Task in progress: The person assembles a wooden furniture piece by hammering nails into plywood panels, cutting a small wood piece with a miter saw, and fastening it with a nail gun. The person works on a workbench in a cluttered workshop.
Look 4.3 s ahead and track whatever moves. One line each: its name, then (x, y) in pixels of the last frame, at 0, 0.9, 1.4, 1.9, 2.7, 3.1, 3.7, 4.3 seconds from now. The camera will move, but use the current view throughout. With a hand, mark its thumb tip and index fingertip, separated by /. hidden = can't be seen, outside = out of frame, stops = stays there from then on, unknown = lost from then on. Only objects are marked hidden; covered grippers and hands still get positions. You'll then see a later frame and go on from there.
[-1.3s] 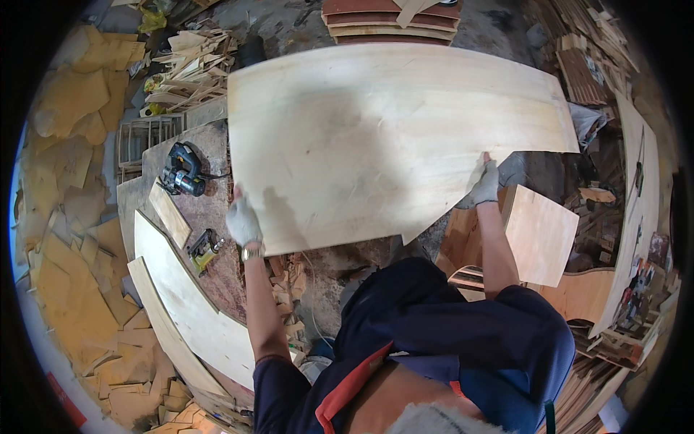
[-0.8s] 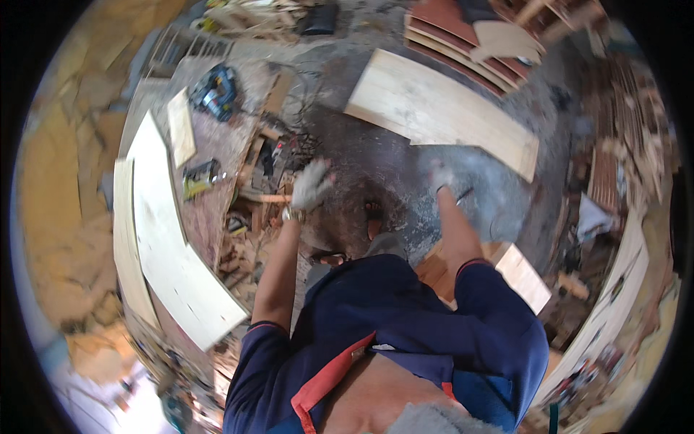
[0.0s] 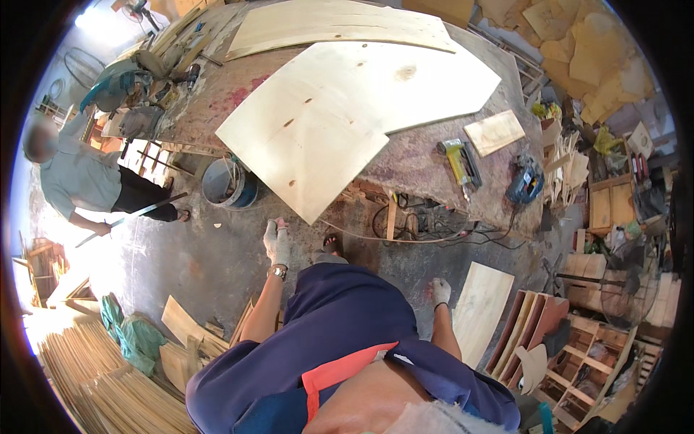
long plywood panel with dark streaks: (342, 24) (342, 24) (346, 28) (370, 76) (331, 139) (289, 159) (298, 127) (297, 141)
left hand: (281, 220)/(283, 220) (344, 125)/(323, 115) (343, 128)/(323, 117) (304, 114)/(309, 112) (241, 226)/(248, 220) (216, 243)/(225, 251) (385, 96)/(371, 77) (392, 117)/(378, 98)
right hand: (431, 279)/(432, 279) (420, 60)/(411, 68) (410, 55)/(404, 57) (482, 146)/(470, 148) (430, 149)/(426, 150) (370, 147)/(381, 160) (481, 158)/(485, 173) (475, 164)/(492, 156)

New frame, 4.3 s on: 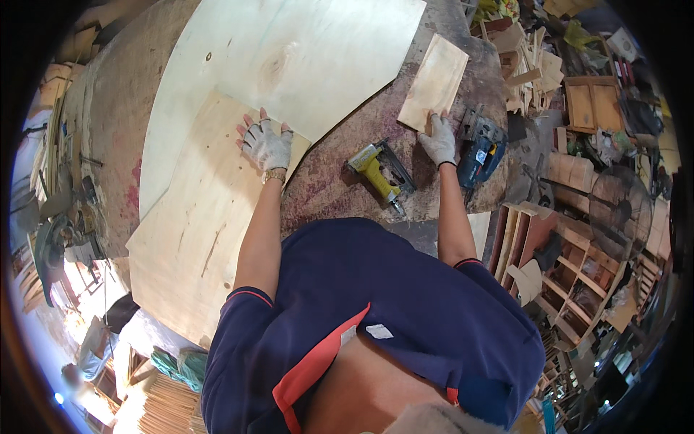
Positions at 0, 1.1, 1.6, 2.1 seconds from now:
long plywood panel with dark streaks: (204, 222) (197, 236) stops
small rectangular wood piece: (434, 84) (271, 115) (255, 131) (255, 130)
left hand: (284, 123)/(259, 108) (258, 157)/(242, 142) unknown
right hand: (411, 133)/(432, 112) (311, 112)/(320, 105) (319, 153)/(287, 123) (317, 149)/(285, 121)

